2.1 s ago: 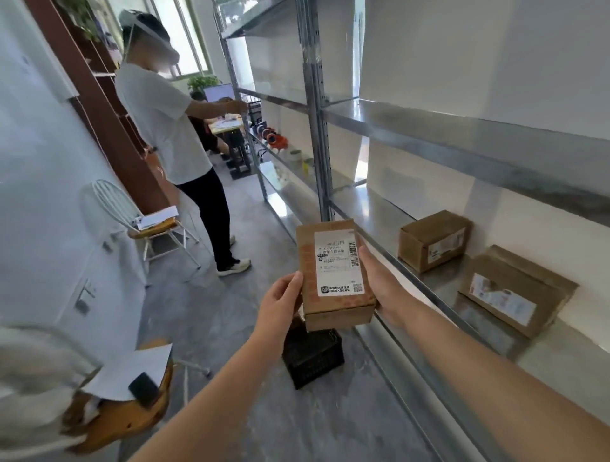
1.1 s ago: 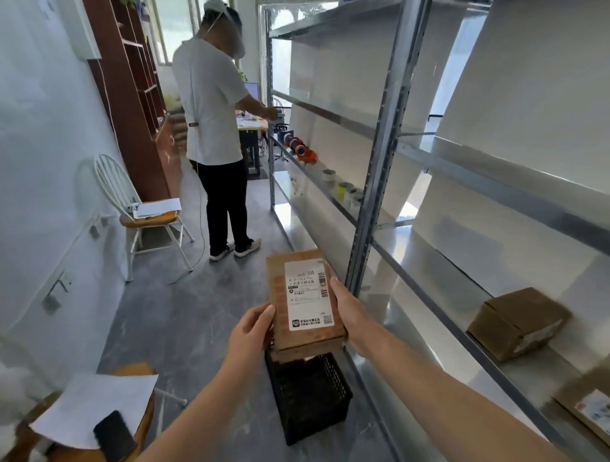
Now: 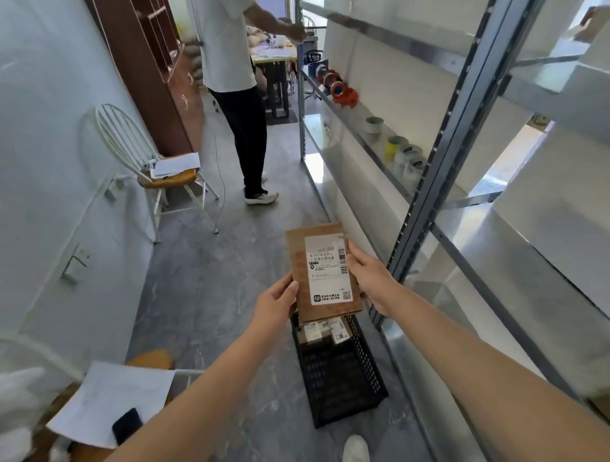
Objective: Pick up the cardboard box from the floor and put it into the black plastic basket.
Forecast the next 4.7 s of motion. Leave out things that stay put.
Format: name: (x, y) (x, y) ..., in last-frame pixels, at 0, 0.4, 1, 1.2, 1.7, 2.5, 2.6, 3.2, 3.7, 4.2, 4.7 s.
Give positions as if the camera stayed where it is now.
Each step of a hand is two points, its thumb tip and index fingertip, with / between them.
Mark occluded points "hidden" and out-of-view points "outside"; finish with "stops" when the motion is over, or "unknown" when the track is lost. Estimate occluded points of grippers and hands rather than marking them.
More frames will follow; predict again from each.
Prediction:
brown cardboard box with white label and clear tape: (324, 271) (347, 277) (336, 326) (328, 342) (318, 358) (306, 331) (306, 331) hidden hidden hidden hidden
left hand: (296, 285)/(300, 272) (325, 288)/(321, 278) (323, 338)/(325, 330) (315, 353)/(315, 349) (323, 379)/(306, 360) (323, 334)/(322, 323) (324, 311)/(322, 299) (359, 87)/(353, 45) (419, 70)/(415, 22) (453, 125)/(457, 72) outside
right hand: (345, 255)/(345, 237) (362, 269)/(357, 261) (347, 323)/(346, 313) (338, 341)/(338, 331) (327, 362)/(325, 350) (331, 325)/(332, 317) (334, 299)/(336, 292) (379, 85)/(387, 49) (461, 48)/outside (497, 126)/(558, 81) outside

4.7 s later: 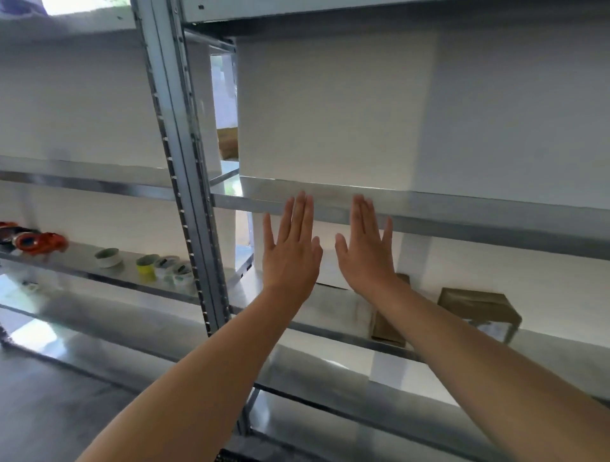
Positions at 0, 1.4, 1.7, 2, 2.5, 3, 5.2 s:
left hand: (315, 235)/(302, 197) outside outside outside outside outside outside

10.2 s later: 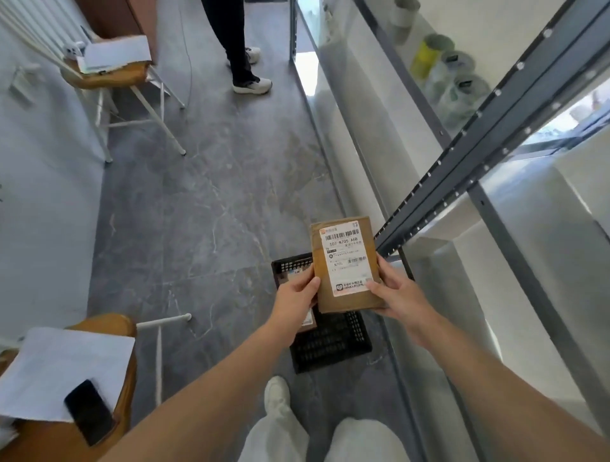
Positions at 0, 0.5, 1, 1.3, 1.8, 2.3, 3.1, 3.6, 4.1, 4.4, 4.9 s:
cardboard box with yellow tape: (346, 264) (343, 302) (332, 314) (329, 309) (329, 301) (329, 301) hidden hidden hidden hidden hidden
left hand: (318, 280)/(318, 264) (329, 316)/(327, 301) (321, 327)/(319, 318) (324, 325)/(315, 312) (331, 313)/(333, 310) (320, 164)/(314, 155) outside outside unknown
right hand: (368, 284)/(372, 252) (358, 312)/(359, 295) (344, 316)/(342, 306) (341, 315)/(341, 305) (332, 309)/(331, 306) (352, 166)/(355, 150) outside unknown

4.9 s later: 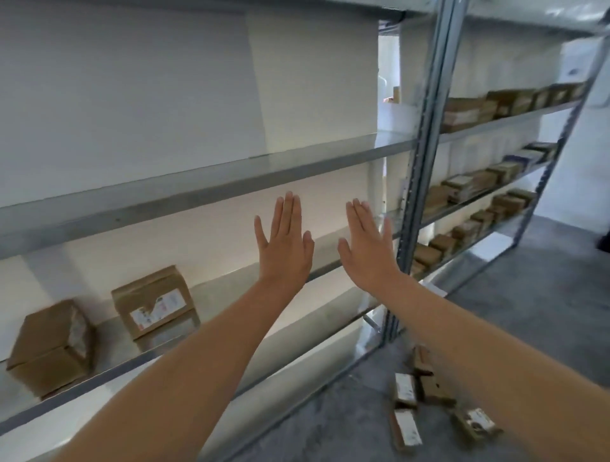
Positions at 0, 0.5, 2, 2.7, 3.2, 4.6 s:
left hand: (306, 229)/(291, 196) (342, 236)/(335, 207) (471, 285)/(467, 261) (452, 280)/(446, 261) (424, 276)/(417, 265) (401, 404)/(400, 407)
right hand: (344, 234)/(353, 200) (382, 233)/(395, 204) (512, 314)/(527, 293) (494, 300)/(504, 287) (459, 288)/(466, 287) (424, 439)/(422, 435)

